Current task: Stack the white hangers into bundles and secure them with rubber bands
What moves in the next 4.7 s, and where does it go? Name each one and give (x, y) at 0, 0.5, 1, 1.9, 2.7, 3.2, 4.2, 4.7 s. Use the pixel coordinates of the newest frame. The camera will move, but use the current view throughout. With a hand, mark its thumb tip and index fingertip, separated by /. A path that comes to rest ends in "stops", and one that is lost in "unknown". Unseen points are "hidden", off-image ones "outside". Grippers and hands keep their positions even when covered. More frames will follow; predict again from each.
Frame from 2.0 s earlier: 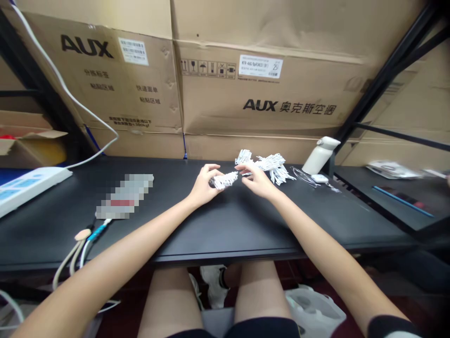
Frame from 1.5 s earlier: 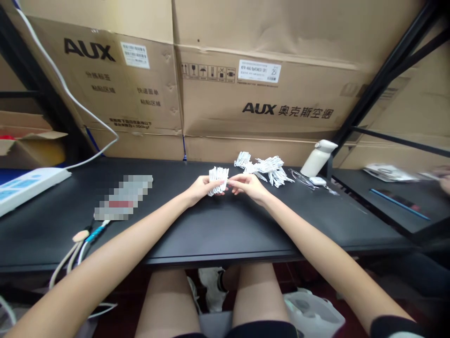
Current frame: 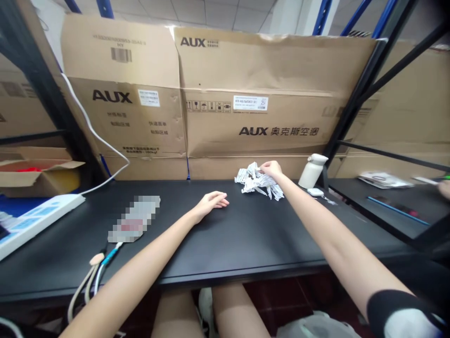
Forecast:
bundle of small white hangers: (264, 182) (268, 182) (269, 182) (236, 202) (233, 198) (236, 193) (229, 205) (230, 205)
yellow rubber band: hidden hidden hidden (243, 204) (237, 197) (234, 192) (223, 206) (223, 204)
left hand: (227, 194)/(228, 197) (227, 195)/(228, 198) (226, 195)/(228, 197) (238, 212)/(240, 205) (236, 207)/(233, 200) (226, 192)/(234, 187) (240, 210)/(238, 210) (239, 213)/(238, 209)
right hand: (262, 171)/(262, 171) (272, 174)/(276, 169) (266, 189)/(269, 177) (239, 199)/(230, 204) (242, 198)/(242, 188) (236, 203)/(235, 202) (237, 210)/(236, 207) (242, 205)/(242, 208)

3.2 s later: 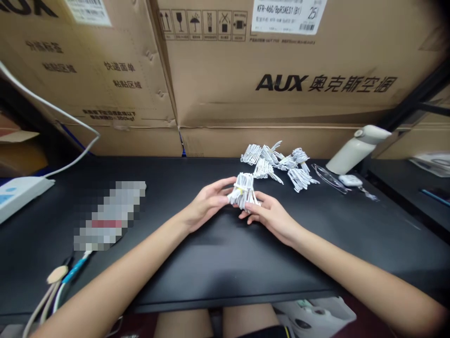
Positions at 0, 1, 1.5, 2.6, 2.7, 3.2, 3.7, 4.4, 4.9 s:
bundle of small white hangers: (243, 191) (232, 207) (233, 207) (232, 238) (232, 241) (234, 237) (243, 235) (244, 257) (244, 241)
yellow rubber band: (240, 190) (224, 207) (223, 206) (219, 227) (218, 230) (219, 228) (231, 226) (242, 229) (233, 225)
left hand: (227, 195)/(240, 181) (248, 217)/(244, 213) (246, 224)/(245, 215) (227, 264)/(242, 268) (224, 275)/(252, 274) (229, 271)/(251, 264) (245, 270)/(254, 264) (242, 287)/(236, 280) (253, 268)/(251, 261)
right hand: (243, 205)/(240, 199) (244, 218)/(242, 212) (252, 216)/(251, 217) (259, 240)/(260, 236) (258, 244)/(261, 241) (259, 235)/(257, 237) (256, 221)/(263, 220) (246, 222)/(250, 217) (245, 224)/(238, 209)

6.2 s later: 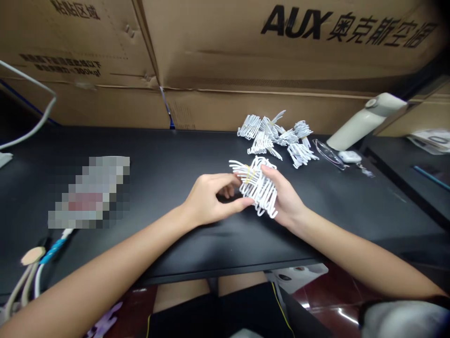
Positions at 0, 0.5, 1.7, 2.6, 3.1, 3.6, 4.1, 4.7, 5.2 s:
bundle of small white hangers: (258, 186) (259, 194) (280, 172) (265, 179) (268, 184) (246, 187) (155, 143) (158, 138) (153, 142)
yellow rubber band: (248, 176) (241, 187) (207, 160) (202, 166) stops
left hand: (252, 203)/(241, 193) (237, 193)/(238, 195) (211, 162)/(212, 165) (206, 169)/(206, 171) (268, 220)/(281, 195) (263, 200)/(257, 175) (142, 124)/(159, 131) (131, 133)/(143, 134) (137, 143)/(136, 136)
right hand: (256, 168)/(243, 174) (241, 197)/(243, 185) (266, 167)/(267, 159) (257, 161)/(255, 164) (256, 163)/(251, 172) (244, 161)/(238, 168) (169, 140)/(182, 146) (159, 122)/(168, 132) (146, 129)/(161, 137)

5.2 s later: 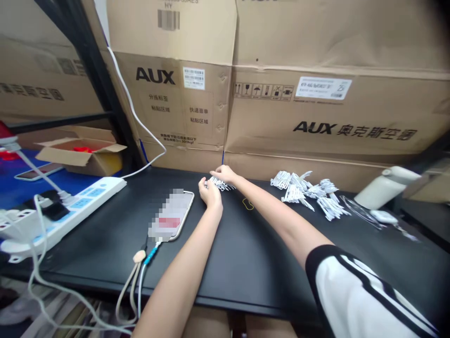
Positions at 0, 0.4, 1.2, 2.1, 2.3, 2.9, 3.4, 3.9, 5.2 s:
bundle of small white hangers: (219, 183) (220, 182) (229, 181) stops
bundle of small white hangers: (295, 195) (295, 195) (294, 190) (283, 195) (277, 200) (275, 202) (275, 199) (285, 209) (281, 216)
left hand: (206, 182)/(205, 177) (211, 179)/(207, 173) (267, 203)/(263, 202) (276, 208)/(270, 196) (292, 219)/(285, 207) (289, 222)/(281, 215) (280, 212)/(272, 212) (288, 223)/(281, 221) (285, 228)/(275, 228)
right hand: (211, 173)/(218, 179) (239, 174)/(240, 180) (303, 190)/(300, 189) (284, 213)/(291, 191) (281, 221)/(286, 198) (288, 215)/(284, 211) (291, 216)/(290, 217) (302, 210)/(300, 213) (296, 201)/(298, 208)

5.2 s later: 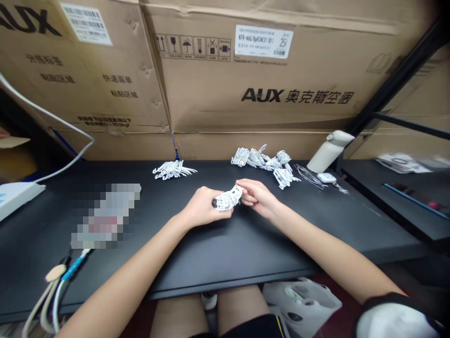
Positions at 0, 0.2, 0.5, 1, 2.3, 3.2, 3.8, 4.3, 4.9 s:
bundle of small white hangers: (229, 198) (216, 184) (212, 183) (219, 192) (214, 186) (193, 179) stops
yellow rubber band: (238, 192) (234, 181) (227, 187) (230, 196) (226, 192) (231, 184) (223, 205) (238, 211) (225, 222)
left hand: (230, 210)/(222, 210) (226, 195)/(222, 197) (222, 190)/(225, 191) (225, 200)/(227, 204) (220, 189)/(221, 193) (196, 171)/(197, 178) stops
right hand: (237, 181)/(242, 187) (239, 178)/(241, 183) (241, 180)/(239, 179) (232, 195)/(232, 195) (228, 196)/(225, 191) (235, 187)/(235, 189) (225, 207)/(228, 207) (232, 210)/(228, 207) (224, 207)/(222, 206)

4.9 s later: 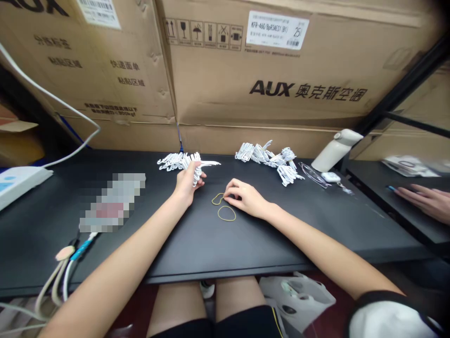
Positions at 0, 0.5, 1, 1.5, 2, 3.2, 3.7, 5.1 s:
bundle of small white hangers: (198, 172) (198, 172) (197, 172) (194, 170) (209, 171) (206, 156) (206, 161) (203, 162)
yellow rubber band: (218, 198) (229, 190) (228, 200) (222, 213) stops
left hand: (201, 164)/(200, 170) (201, 163)/(201, 170) (200, 163)/(200, 169) (196, 162)/(196, 167) (215, 174)/(219, 172) (203, 168)/(196, 164) (182, 161)/(184, 158) (193, 164)/(203, 160)
right hand: (227, 200)/(225, 199) (229, 196)/(228, 197) (230, 194)/(227, 196) (227, 208)/(226, 207) (236, 180)/(238, 178) (209, 163)/(216, 170) (215, 167)/(218, 165) (208, 173)/(207, 156)

